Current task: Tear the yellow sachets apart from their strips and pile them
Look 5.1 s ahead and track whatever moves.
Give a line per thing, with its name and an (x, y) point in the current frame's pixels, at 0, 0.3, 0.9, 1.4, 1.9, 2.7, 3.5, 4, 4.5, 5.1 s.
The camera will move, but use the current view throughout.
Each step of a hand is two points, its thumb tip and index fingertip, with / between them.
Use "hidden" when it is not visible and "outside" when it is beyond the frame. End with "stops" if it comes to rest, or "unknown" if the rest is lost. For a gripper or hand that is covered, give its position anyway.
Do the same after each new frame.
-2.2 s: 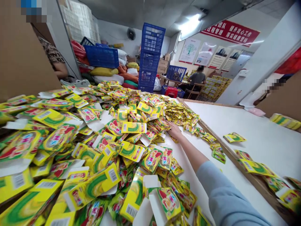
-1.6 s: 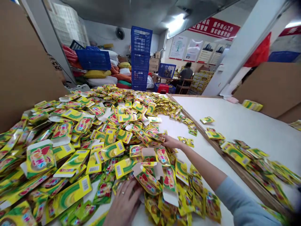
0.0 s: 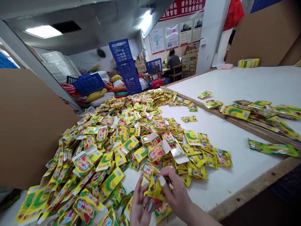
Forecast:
yellow-green watermelon carton: (162, 210) (162, 210) (166, 200) (141, 208) outside outside hidden hidden hidden hidden
small stack of yellow sachets: (155, 186) (153, 188) (183, 208) (176, 183) (167, 216) hidden hidden hidden hidden hidden
small stack of yellow sachets: hidden hidden hidden hidden hidden hidden hidden (172, 170) (168, 171) (153, 191)
left hand: (150, 196)/(146, 180) (150, 190)/(148, 184) (164, 212)/(159, 190) (149, 199)/(151, 190) outside/(178, 212) outside/(177, 202) (128, 198)/(127, 192) (123, 192)/(123, 191) (137, 179)/(135, 173) (151, 188)/(144, 179)
right hand: (162, 183)/(160, 180) (157, 189)/(156, 170) (182, 202)/(174, 194) (173, 191)/(169, 183) (180, 215)/outside outside unknown

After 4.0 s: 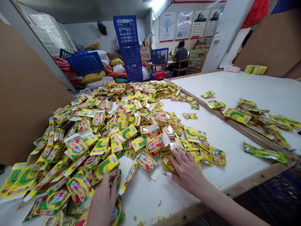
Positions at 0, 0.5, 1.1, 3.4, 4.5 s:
small stack of yellow sachets: (169, 162) (167, 164) (151, 181) (165, 194) hidden
left hand: (118, 178)/(117, 177) (135, 168)/(132, 162) (149, 178)/(142, 168) outside/(174, 203) (126, 169)/(117, 165)
right hand: (172, 171)/(169, 159) (176, 166)/(169, 164) (155, 182)/(156, 166) (179, 196)/(165, 194) (207, 129)/(207, 121)

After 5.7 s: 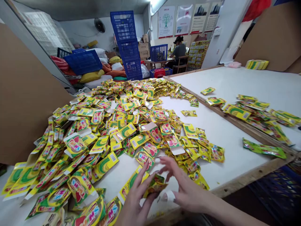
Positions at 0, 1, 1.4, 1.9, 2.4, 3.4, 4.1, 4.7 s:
yellow-green watermelon carton: (133, 183) (146, 190) (156, 198) (158, 203) (161, 210) (171, 224) (231, 129) (231, 129)
small stack of yellow sachets: (155, 185) (161, 176) (164, 172) (167, 186) (165, 195) hidden hidden hidden
yellow-green watermelon carton: hidden hidden hidden hidden hidden hidden (147, 160) (142, 184)
left hand: (153, 192)/(156, 174) (135, 175)/(148, 171) (168, 209)/(166, 201) (173, 219)/(168, 207) (175, 225)/(171, 204) (187, 221)/(175, 179) (152, 177)/(152, 170) (119, 149)/(120, 138)
right hand: (165, 195)/(157, 167) (163, 211)/(154, 208) (165, 172)/(166, 169) (170, 192)/(161, 192) (177, 195)/(161, 200) unknown

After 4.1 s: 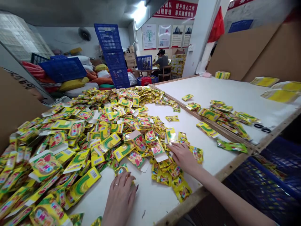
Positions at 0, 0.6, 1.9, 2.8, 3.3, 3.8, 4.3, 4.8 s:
small stack of yellow sachets: hidden (181, 152) (185, 149) (125, 203) (133, 220) (156, 193) (159, 177) (138, 192)
yellow-green watermelon carton: hidden hidden (128, 160) (119, 169) (119, 169) (119, 169) (107, 185) (135, 214)
yellow-green watermelon carton: (122, 171) (118, 204) stops
left hand: (137, 187)/(138, 180) (104, 161)/(105, 149) (124, 150)/(128, 143) (115, 200)/(124, 187) (134, 223)/(135, 195) (124, 173)/(118, 166) (113, 177)/(119, 175) outside/(147, 219)
right hand: (175, 153)/(169, 146) (186, 152)/(183, 147) (189, 153)/(187, 145) (144, 213)/(131, 215) (152, 213)/(139, 191) (166, 197)/(152, 196) (160, 176)/(155, 172) (146, 189)/(136, 191)

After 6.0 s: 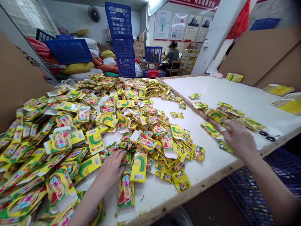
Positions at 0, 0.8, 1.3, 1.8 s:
yellow-green watermelon carton: (139, 166) (139, 166) (139, 166) (140, 158)
small stack of yellow sachets: hidden (147, 181) (158, 177) (164, 169)
left hand: (123, 163)/(126, 152) (135, 179)/(142, 172) (145, 184)/(145, 176) (141, 165)/(136, 149)
right hand: (223, 129)/(219, 124) (154, 169)/(145, 168) (157, 177)/(154, 172) (162, 170)/(163, 164)

